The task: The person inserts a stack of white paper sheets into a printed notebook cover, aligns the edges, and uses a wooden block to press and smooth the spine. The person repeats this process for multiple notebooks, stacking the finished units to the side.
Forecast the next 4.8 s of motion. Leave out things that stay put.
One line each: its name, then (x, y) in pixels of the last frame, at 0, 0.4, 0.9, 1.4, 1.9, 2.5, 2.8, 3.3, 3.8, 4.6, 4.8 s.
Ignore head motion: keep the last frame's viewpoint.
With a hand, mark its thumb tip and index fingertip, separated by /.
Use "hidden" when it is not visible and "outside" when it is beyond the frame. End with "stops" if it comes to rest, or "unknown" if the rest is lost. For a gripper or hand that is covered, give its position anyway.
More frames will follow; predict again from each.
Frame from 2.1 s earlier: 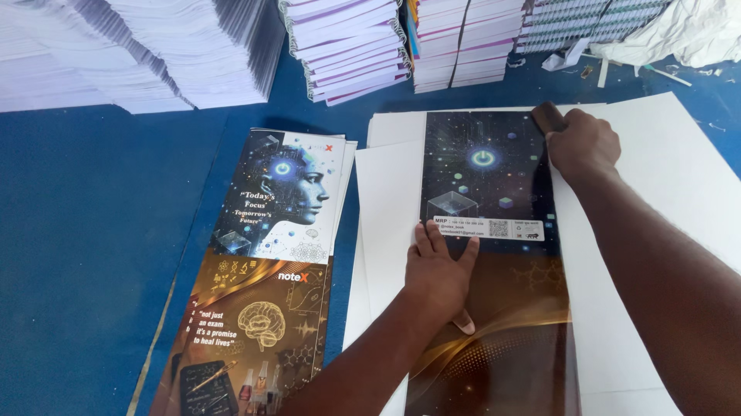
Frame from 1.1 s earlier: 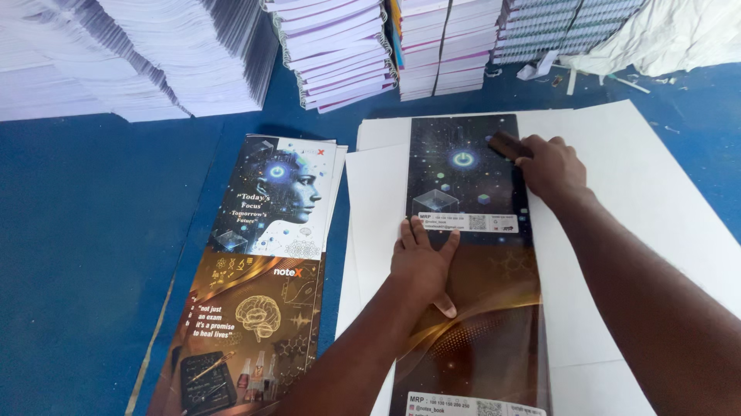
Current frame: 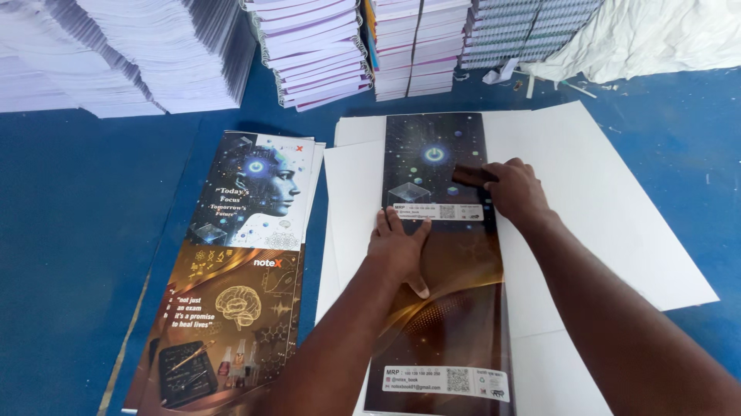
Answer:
dark brown wooden block: (478, 178) (479, 189) (481, 196) (481, 205) (484, 213) (484, 223) (486, 228) (486, 232) (489, 236) (490, 239) (489, 243)
right hand: (488, 185)/(485, 166) (489, 195)/(486, 177) (493, 204)/(487, 184) (493, 214)/(487, 193) (495, 221)/(489, 200) (498, 232)/(491, 209) (498, 235)/(492, 213) (498, 241)/(493, 218) (499, 244)/(493, 222) (500, 247)/(495, 226) (500, 252)/(493, 229)

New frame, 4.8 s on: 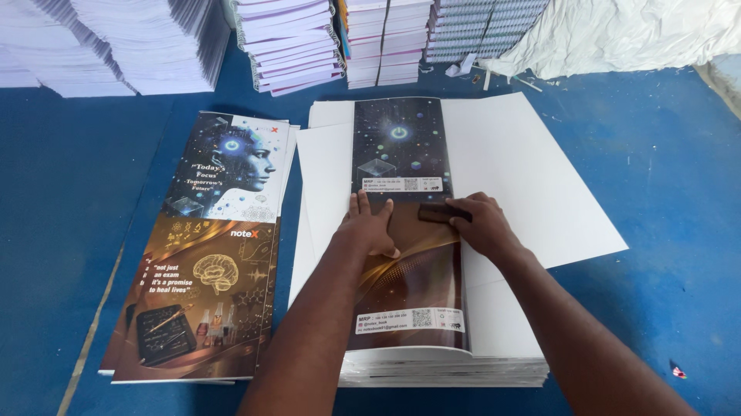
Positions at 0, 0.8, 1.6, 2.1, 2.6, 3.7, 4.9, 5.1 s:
dark brown wooden block: (445, 214) (445, 227) (444, 237) (444, 248) (443, 253) (445, 269) (447, 296) (447, 303)
right hand: (454, 221)/(448, 202) (454, 232)/(447, 213) (455, 242)/(447, 223) (455, 251)/(447, 232) (455, 256)/(447, 237) (457, 272)/(449, 253) (460, 299)/(448, 280) (461, 305)/(448, 286)

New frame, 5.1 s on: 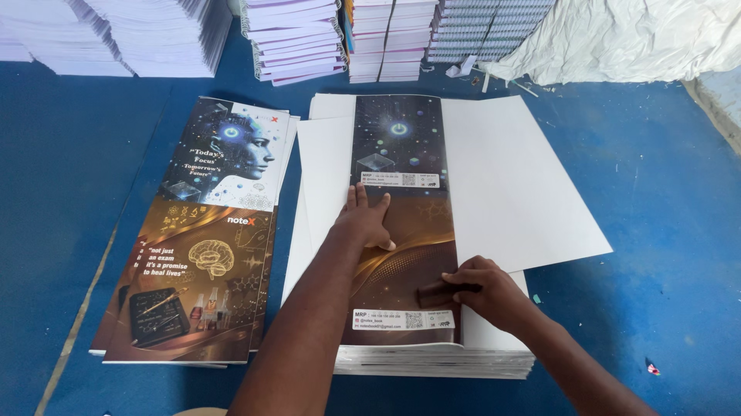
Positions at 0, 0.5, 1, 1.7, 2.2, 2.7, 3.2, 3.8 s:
dark brown wooden block: (446, 292) (448, 312) (453, 328) (465, 346) (503, 322) (512, 313) stops
right hand: (455, 297)/(443, 279) (457, 316)/(435, 298) (459, 325)/(441, 316) (472, 343)/(457, 338) (505, 325)/(501, 320) (470, 290)/(478, 282) (434, 256)/(463, 234) (440, 258)/(452, 234)

